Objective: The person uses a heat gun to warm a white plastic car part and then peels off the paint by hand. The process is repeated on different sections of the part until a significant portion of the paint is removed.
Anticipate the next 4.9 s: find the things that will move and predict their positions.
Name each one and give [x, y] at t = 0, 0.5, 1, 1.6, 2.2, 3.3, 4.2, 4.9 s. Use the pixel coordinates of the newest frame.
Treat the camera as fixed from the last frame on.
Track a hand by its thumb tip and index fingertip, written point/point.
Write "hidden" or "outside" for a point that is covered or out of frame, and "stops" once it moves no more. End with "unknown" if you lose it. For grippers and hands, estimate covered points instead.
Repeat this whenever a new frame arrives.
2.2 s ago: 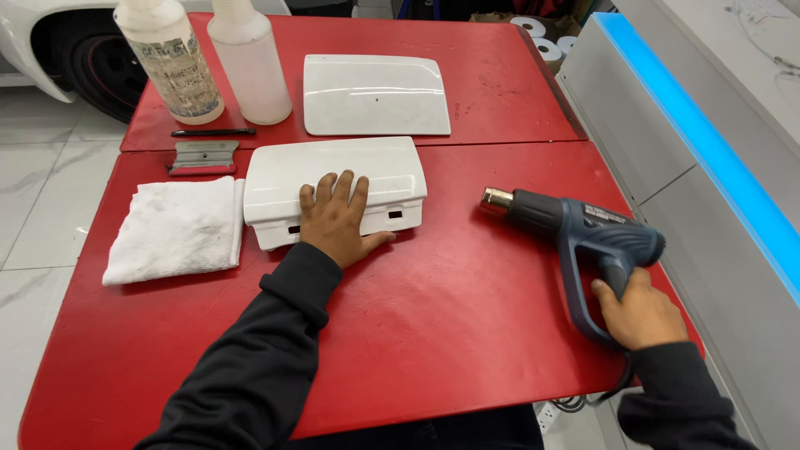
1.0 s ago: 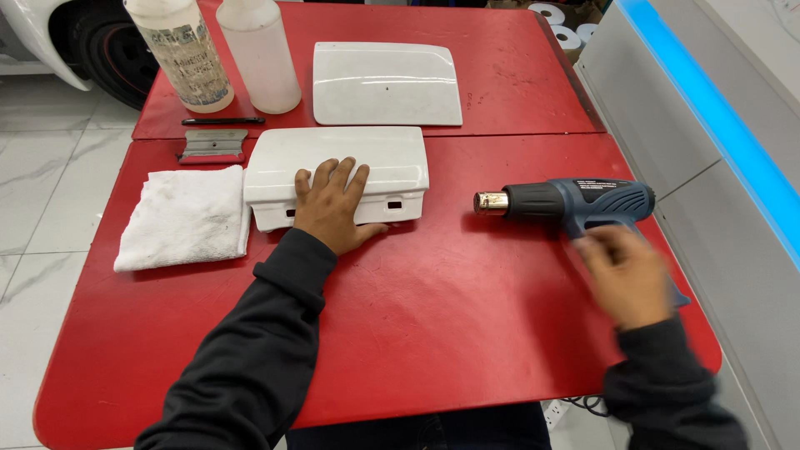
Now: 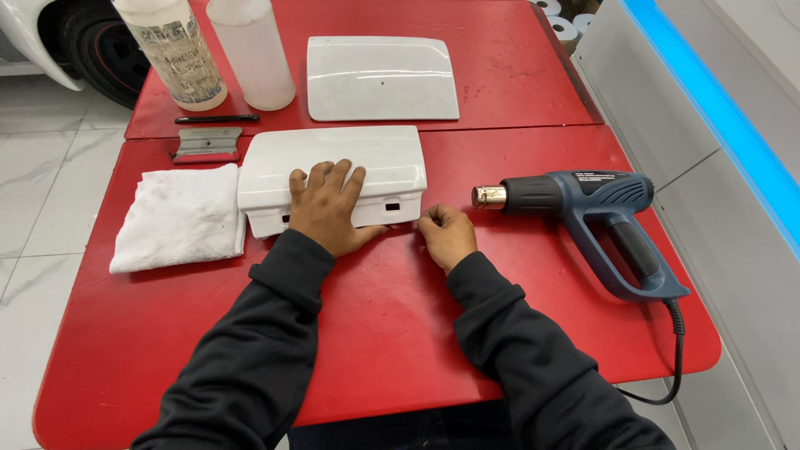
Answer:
left hand: [384, 229]/[362, 172] [384, 229]/[360, 172] [383, 227]/[361, 172] [383, 227]/[360, 173] [383, 221]/[357, 166] [380, 235]/[374, 173] [376, 236]/[387, 186] [379, 234]/[389, 190]

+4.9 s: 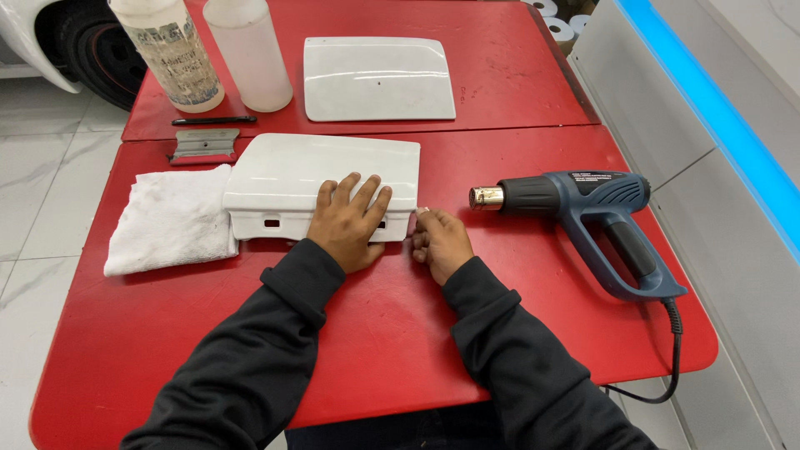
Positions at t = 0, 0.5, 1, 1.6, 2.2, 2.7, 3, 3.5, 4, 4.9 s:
left hand: [378, 236]/[388, 191] [377, 237]/[389, 191] [377, 237]/[388, 191] [418, 226]/[390, 201] [422, 219]/[419, 222] [419, 218]/[415, 222] [419, 215]/[413, 220] [418, 216]/[414, 216] [417, 217]/[415, 220] [403, 208]/[400, 211]
right hand: [416, 210]/[416, 219] [418, 212]/[416, 215] [422, 201]/[421, 206] [428, 210]/[427, 217] [429, 218]/[425, 222] [424, 222]/[422, 211] [427, 217]/[422, 213] [427, 216]/[429, 214] [423, 218]/[420, 213] [409, 215]/[408, 205]

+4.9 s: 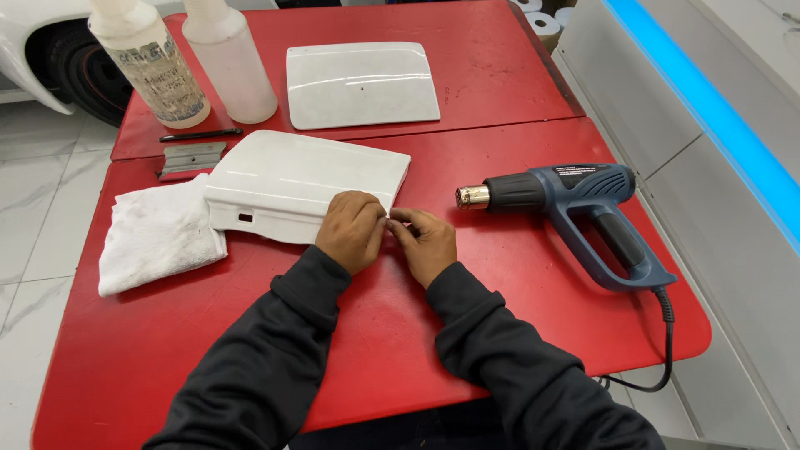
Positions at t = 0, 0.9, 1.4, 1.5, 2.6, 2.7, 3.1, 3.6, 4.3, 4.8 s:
right hand: [391, 221]/[389, 211] [399, 218]/[400, 216] [401, 209]/[403, 210] [400, 209]/[403, 208] [409, 207]/[407, 205] [407, 204]/[405, 201] [400, 218]/[401, 214] [403, 213]/[407, 214] [404, 222]/[405, 205] [390, 213]/[388, 211]

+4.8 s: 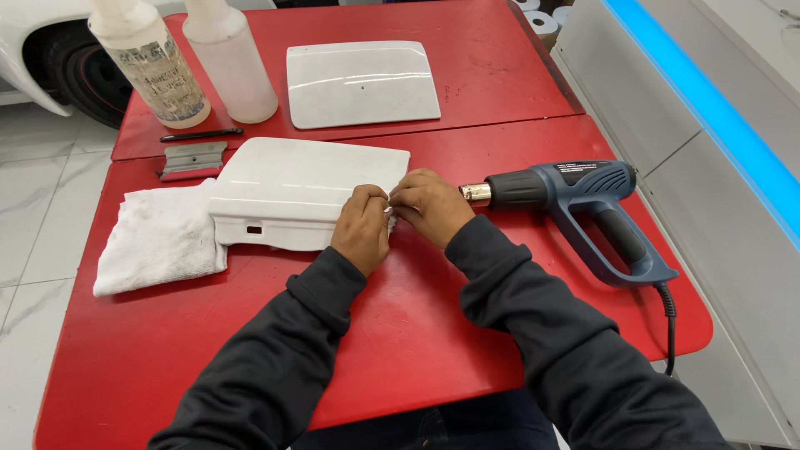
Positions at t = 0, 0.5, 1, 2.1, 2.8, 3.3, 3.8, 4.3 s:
white plastic car part with slots: [310, 194] [311, 194] [310, 194] [304, 176] [308, 184] stops
left hand: [385, 208]/[387, 210] [381, 197]/[380, 205] [383, 195]/[380, 204] [371, 187]/[392, 184] [392, 177]/[401, 173] [390, 176]/[400, 172] [387, 178]/[396, 173] [379, 215]/[390, 173]
right hand: [393, 208]/[390, 206] [394, 201]/[394, 196] [383, 221]/[385, 216] [379, 206]/[382, 204] [395, 205]/[399, 206] [399, 208]/[402, 210] [387, 212]/[397, 200] [391, 212]/[388, 210]

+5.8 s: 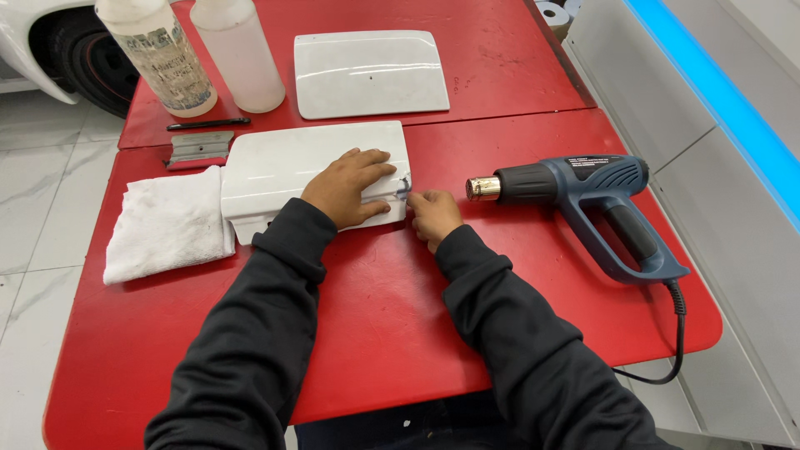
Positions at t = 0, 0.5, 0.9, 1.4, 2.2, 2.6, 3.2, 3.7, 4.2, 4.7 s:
white plastic car part with slots: [316, 177] [315, 179] [313, 178] [316, 178] [315, 208] [310, 220] [302, 223] stops
left hand: [388, 207]/[393, 171] [384, 200]/[391, 170] [376, 198]/[390, 172] [366, 166]/[342, 134] [262, 213]/[199, 208] [297, 253]/[240, 230] [336, 250]/[340, 215] [333, 252]/[338, 216] stops
right hand: [408, 198]/[404, 206] [404, 203]/[405, 197] [396, 197]/[400, 196] [401, 196]/[403, 197] [395, 192]/[401, 172] [396, 173]/[398, 171] [388, 178]/[396, 181] [393, 178]/[397, 185] [388, 178]/[396, 182] [395, 219]/[396, 188]

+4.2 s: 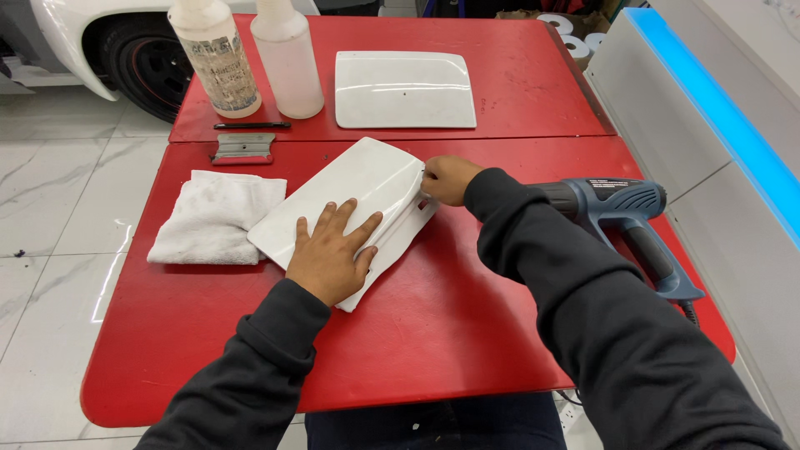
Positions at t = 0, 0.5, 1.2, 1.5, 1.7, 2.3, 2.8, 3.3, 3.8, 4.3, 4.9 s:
white plastic car part with slots: [345, 221] [346, 222] [350, 218] [349, 218] [350, 219] [348, 217] [352, 215] [354, 213] [357, 210] [355, 213] [353, 217]
left hand: [373, 246]/[380, 215] [373, 248]/[380, 217] [375, 248]/[383, 216] [377, 246]/[385, 215] [378, 247]/[384, 216] [378, 245]/[384, 212] [426, 216]/[442, 185] [425, 179]/[419, 181] [430, 167]/[423, 174] [421, 168]/[423, 152] [414, 198]/[410, 188]
right hand: [425, 183]/[431, 188] [429, 222]/[430, 194] [426, 225]/[430, 198] [427, 224]/[432, 191] [425, 224]/[434, 190] [416, 225]/[429, 189] [421, 257]/[425, 233] [428, 268]/[426, 267] [424, 263]/[424, 263] [424, 256]/[426, 254] [417, 260]/[414, 263]

